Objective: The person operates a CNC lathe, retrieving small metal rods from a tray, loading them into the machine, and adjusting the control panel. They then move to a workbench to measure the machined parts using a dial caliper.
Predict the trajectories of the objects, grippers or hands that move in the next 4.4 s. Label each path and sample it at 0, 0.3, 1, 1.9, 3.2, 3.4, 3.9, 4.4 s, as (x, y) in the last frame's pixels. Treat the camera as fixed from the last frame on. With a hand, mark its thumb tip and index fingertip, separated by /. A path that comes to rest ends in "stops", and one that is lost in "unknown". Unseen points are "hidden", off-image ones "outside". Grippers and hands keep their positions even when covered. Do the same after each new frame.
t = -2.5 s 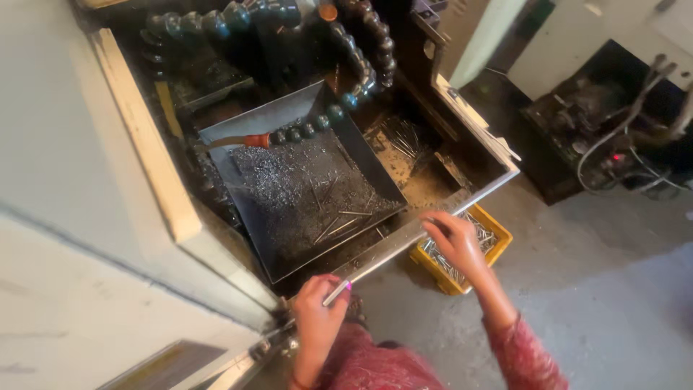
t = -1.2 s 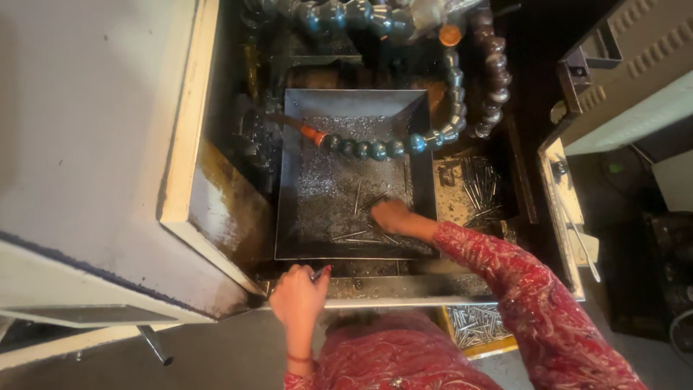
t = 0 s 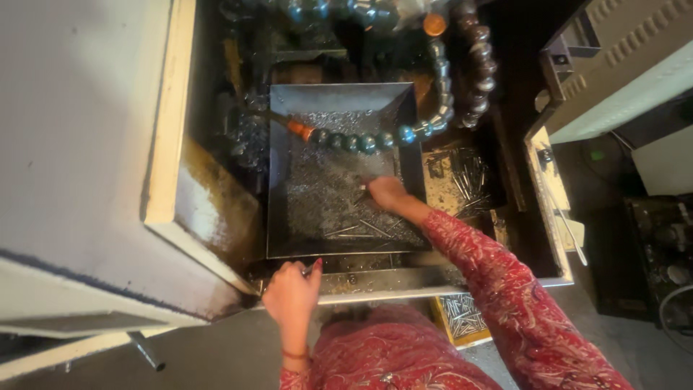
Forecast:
bunch of small metal rods: (365, 192) (366, 198) (364, 228) (380, 198) (392, 182) (420, 189) outside hidden
right hand: (362, 196)/(374, 196) (366, 209)/(374, 202) (375, 236)/(383, 229) (372, 194)/(384, 193) (385, 180)/(397, 175) (418, 194)/(434, 194) (678, 344)/(679, 351) (575, 276)/(586, 273)

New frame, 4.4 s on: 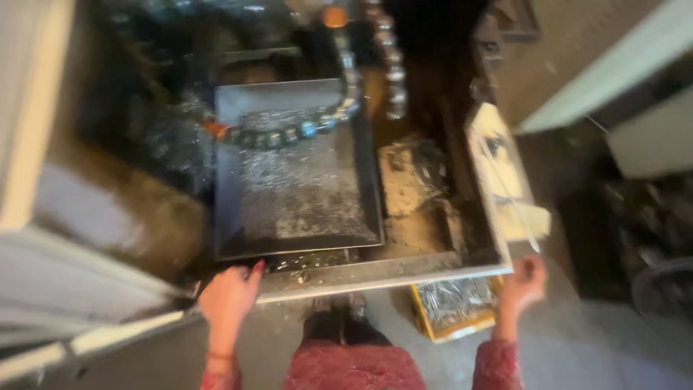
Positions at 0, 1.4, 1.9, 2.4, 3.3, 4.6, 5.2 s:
right hand: (521, 261)/(531, 257) (374, 247)/(379, 226) (374, 245)/(376, 223) (374, 245)/(377, 223) (371, 251)/(379, 214) (377, 253)/(374, 230) (371, 266)/(365, 226)

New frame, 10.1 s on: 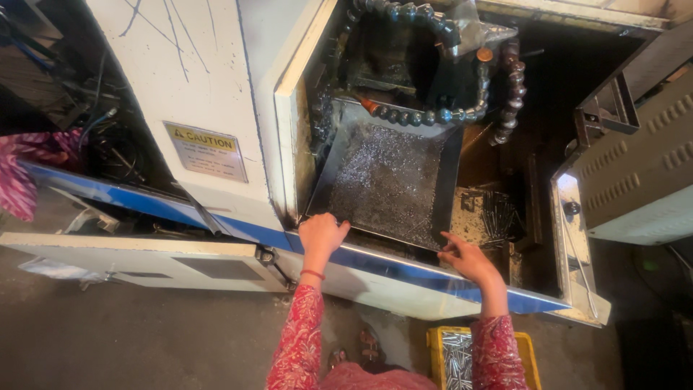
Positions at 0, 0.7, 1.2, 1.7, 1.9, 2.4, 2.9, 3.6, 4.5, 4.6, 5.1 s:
right hand: (439, 255)/(443, 231) (440, 255)/(444, 232) (481, 232)/(483, 202) (485, 379)/(461, 348) (503, 350)/(508, 323) (447, 241)/(446, 208) (450, 254)/(456, 248) stops

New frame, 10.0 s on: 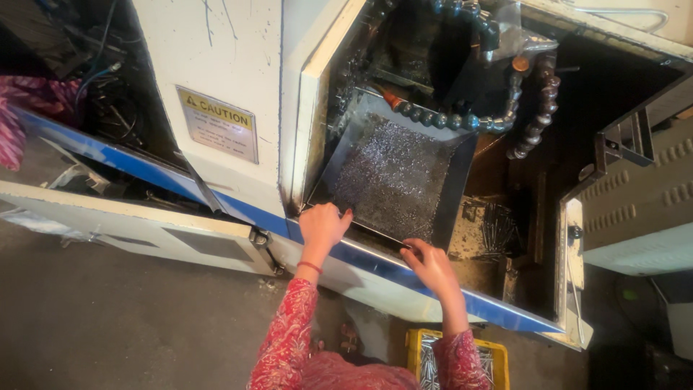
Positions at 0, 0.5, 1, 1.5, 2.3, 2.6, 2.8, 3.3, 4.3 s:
right hand: (403, 250)/(406, 240) (399, 251)/(399, 241) (380, 110)/(382, 100) (373, 96)/(373, 89) stops

